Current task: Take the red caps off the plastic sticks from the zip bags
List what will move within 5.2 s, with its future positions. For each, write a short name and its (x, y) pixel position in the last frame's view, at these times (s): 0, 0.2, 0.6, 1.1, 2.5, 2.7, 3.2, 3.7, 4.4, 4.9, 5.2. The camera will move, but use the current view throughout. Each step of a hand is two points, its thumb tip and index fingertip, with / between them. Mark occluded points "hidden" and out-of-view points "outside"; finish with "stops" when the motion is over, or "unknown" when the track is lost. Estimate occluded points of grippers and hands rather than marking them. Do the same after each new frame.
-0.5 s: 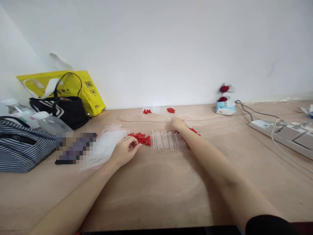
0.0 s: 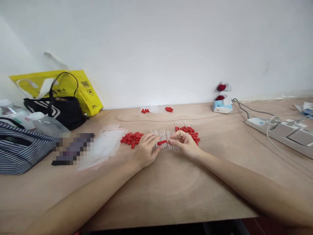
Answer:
red cap: (162, 142) (160, 144) (162, 148) (162, 150) (123, 139) hidden hidden hidden hidden hidden hidden
clear plastic stick: (171, 139) (168, 143) (169, 148) (168, 151) (170, 138) hidden hidden hidden hidden hidden hidden
red cap: hidden hidden hidden hidden hidden hidden hidden hidden (179, 129) (164, 141) (163, 142)
clear plastic stick: hidden hidden hidden hidden hidden hidden hidden hidden (176, 119) (172, 139) (170, 141)
left hand: (161, 147)/(161, 137) (160, 145)/(162, 143) (162, 149)/(162, 147) (159, 150)/(161, 152) (131, 145)/(123, 145) (131, 150)/(125, 146) (130, 150)/(121, 147) (134, 141)/(126, 143) (142, 138)/(139, 140) (164, 143)/(165, 141) (161, 143)/(163, 141)
right hand: (170, 141)/(173, 139) (171, 143)/(171, 144) (168, 149)/(165, 148) (169, 151)/(166, 150) (171, 138)/(170, 140) (177, 130)/(175, 131) (179, 129)/(180, 126) (177, 123)/(181, 124) (177, 120)/(177, 121) (173, 139)/(174, 138) (173, 143)/(171, 139)

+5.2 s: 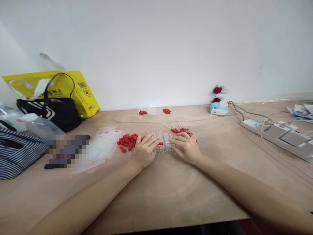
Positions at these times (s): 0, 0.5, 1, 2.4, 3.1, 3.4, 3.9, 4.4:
red cap: (160, 144) (162, 149) (152, 147) hidden hidden hidden hidden hidden
clear plastic stick: (168, 143) (168, 149) (175, 143) hidden hidden hidden hidden hidden
red cap: hidden hidden hidden hidden (153, 118) (139, 120) (137, 125) (158, 144)
clear plastic stick: hidden hidden hidden hidden (159, 121) (146, 122) (148, 125) (167, 144)
left hand: (159, 145)/(161, 142) (161, 149)/(164, 150) (153, 146)/(155, 146) (123, 137)/(123, 141) (139, 142)/(138, 143) (135, 136)/(135, 137) (132, 138)/(131, 132) (157, 145)/(159, 143)
right hand: (170, 145)/(169, 141) (171, 149)/(167, 149) (177, 143)/(173, 142) (171, 128)/(171, 128) (155, 124)/(151, 122) (140, 126)/(149, 124) (151, 126)/(153, 126) (171, 145)/(171, 144)

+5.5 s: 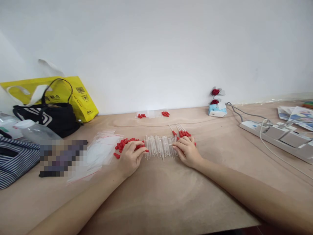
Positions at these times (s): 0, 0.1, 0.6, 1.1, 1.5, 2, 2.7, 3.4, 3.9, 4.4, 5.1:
red cap: (146, 151) (141, 149) (120, 146) hidden hidden hidden hidden hidden hidden hidden hidden
red cap: hidden hidden hidden hidden hidden (186, 135) (183, 136) (154, 158) (154, 161) (143, 153) (122, 144)
clear plastic stick: hidden hidden hidden hidden hidden (190, 130) (190, 131) (161, 157) (161, 161) (172, 143) (171, 144)
left hand: (144, 150)/(146, 150) (139, 147)/(142, 146) (125, 148)/(120, 150) (126, 142)/(122, 146) (125, 141)/(124, 141) (179, 166)/(179, 144) (176, 150)/(176, 139) (155, 157)/(157, 156) (154, 160)/(156, 162) (140, 154)/(145, 150) (129, 144)/(127, 140)
right hand: (176, 147)/(172, 147) (178, 144)/(173, 143) (174, 144)/(171, 144) (177, 131)/(177, 133) (171, 130)/(171, 128) (188, 129)/(186, 129) (194, 129)/(193, 129) (164, 159)/(161, 155) (165, 161)/(164, 160) (177, 146)/(173, 143) (167, 146)/(170, 144)

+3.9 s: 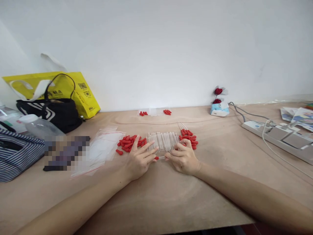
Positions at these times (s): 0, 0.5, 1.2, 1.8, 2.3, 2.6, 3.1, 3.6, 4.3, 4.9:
red cap: (156, 158) (145, 150) (124, 140) hidden hidden hidden hidden hidden hidden hidden
clear plastic stick: (163, 158) (174, 140) (173, 141) hidden hidden hidden hidden hidden hidden hidden
red cap: hidden hidden hidden hidden (183, 126) (196, 121) (164, 151) (155, 154) (159, 157) (136, 138)
clear plastic stick: hidden hidden hidden hidden (182, 114) (195, 124) (173, 145) (163, 154) (164, 157) (175, 134)
left hand: (156, 157)/(158, 158) (143, 151)/(148, 147) (131, 140)/(129, 137) (139, 145)/(140, 143) (186, 160)/(177, 135) (189, 151)/(176, 129) (165, 154)/(164, 147) (156, 155)/(157, 154) (155, 158)/(157, 162) (136, 140)/(139, 135)
right hand: (167, 158)/(166, 157) (179, 143)/(174, 141) (169, 144)/(171, 141) (179, 127)/(181, 125) (182, 114)/(182, 116) (192, 118)/(191, 117) (179, 138)/(182, 137) (166, 153)/(165, 152) (165, 157)/(165, 157) (177, 138)/(174, 135)

